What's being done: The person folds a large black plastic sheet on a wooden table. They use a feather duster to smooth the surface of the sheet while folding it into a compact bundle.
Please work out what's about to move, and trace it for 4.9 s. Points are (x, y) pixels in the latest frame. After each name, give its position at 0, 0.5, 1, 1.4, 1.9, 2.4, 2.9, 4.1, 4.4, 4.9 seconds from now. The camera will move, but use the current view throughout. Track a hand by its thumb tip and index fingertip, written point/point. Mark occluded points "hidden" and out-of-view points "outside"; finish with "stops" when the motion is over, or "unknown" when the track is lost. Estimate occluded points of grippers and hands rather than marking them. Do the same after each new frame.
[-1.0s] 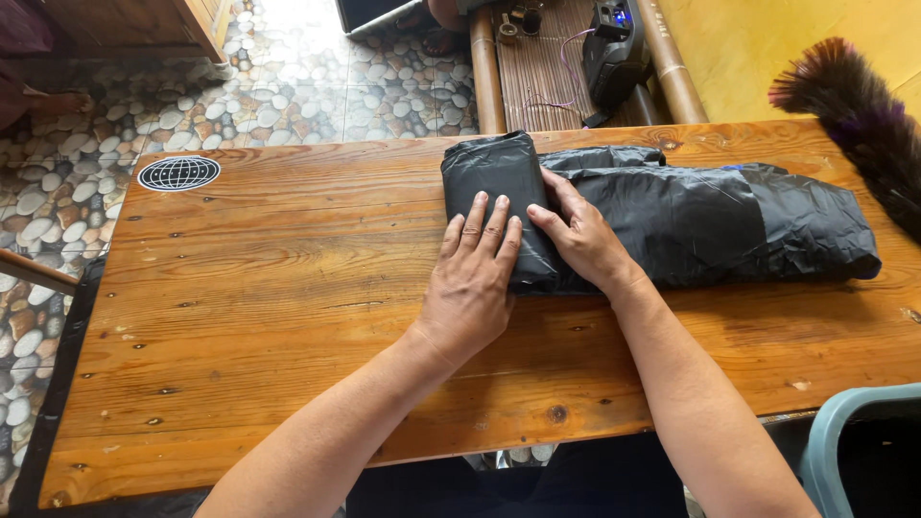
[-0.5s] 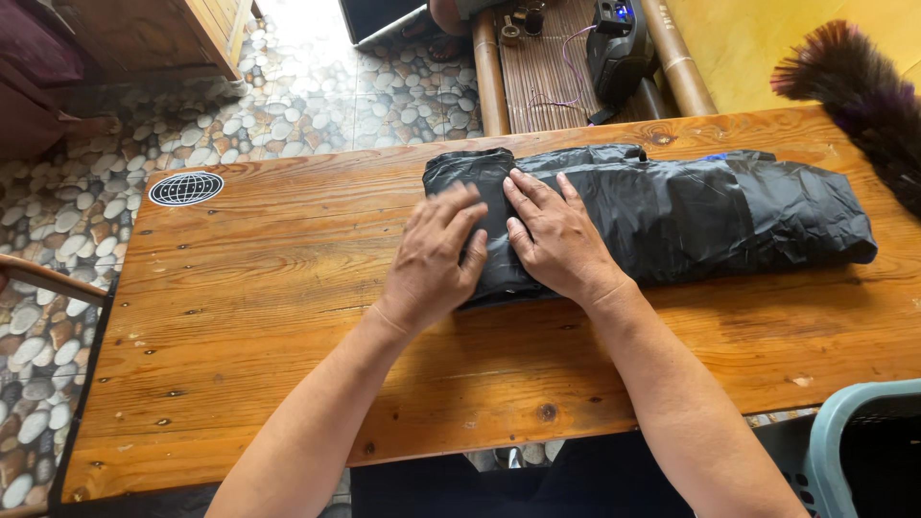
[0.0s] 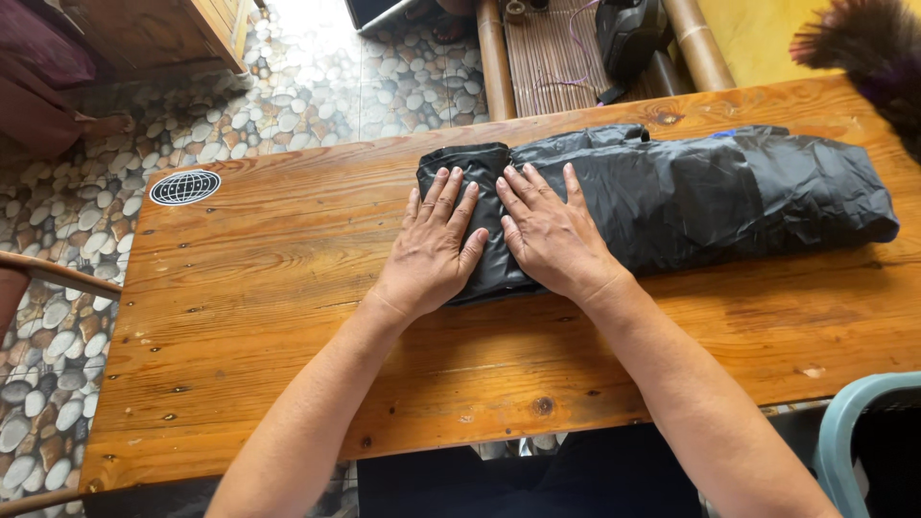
black plastic sheet with blue lining: (648, 206) (645, 209) (630, 222) (629, 219) (603, 215) (602, 218) (607, 213) (526, 216) stops
left hand: (486, 232)/(476, 187) (443, 186)/(432, 194) (449, 210)/(426, 169) (496, 225)/(493, 201) (547, 223)/(538, 184) (546, 223)/(537, 184) (547, 222)/(539, 182) (547, 221)/(510, 215) (546, 296)/(502, 226) (487, 298)/(490, 226)
right hand: (502, 221)/(496, 181) (501, 222)/(495, 179) (487, 227)/(481, 187) (542, 202)/(539, 167) (622, 146)/(629, 113) (769, 252)/(776, 254) (689, 221)/(687, 224) (573, 247)/(561, 184) (571, 254)/(551, 190) (572, 256)/(540, 195)

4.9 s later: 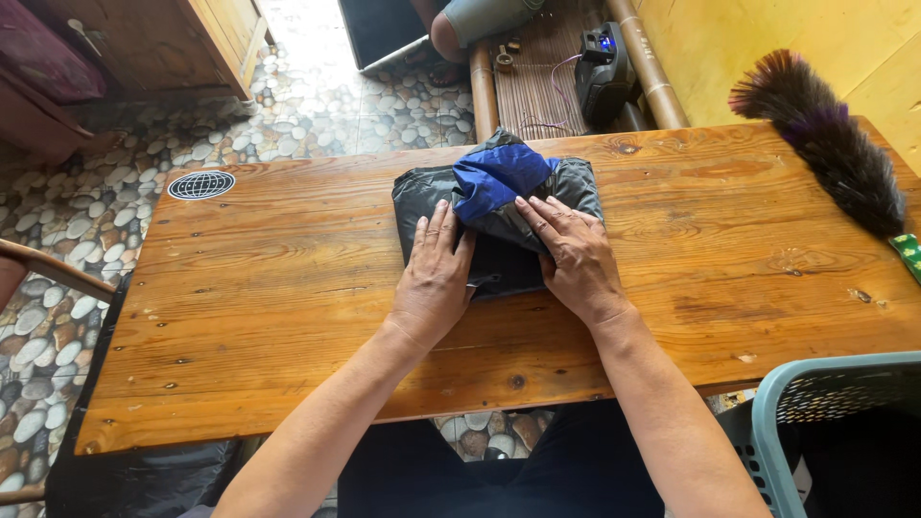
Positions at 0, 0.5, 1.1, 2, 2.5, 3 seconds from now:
left hand: (469, 292)/(473, 226) (440, 257)/(425, 190) (471, 286)/(469, 214) (475, 291)/(472, 221) (474, 295)/(472, 227) (475, 298)/(474, 228)
right hand: (543, 258)/(516, 200) (551, 260)/(506, 228) (513, 231)/(498, 190) (482, 249)/(467, 224) (493, 217)/(481, 187) (496, 203)/(481, 169)

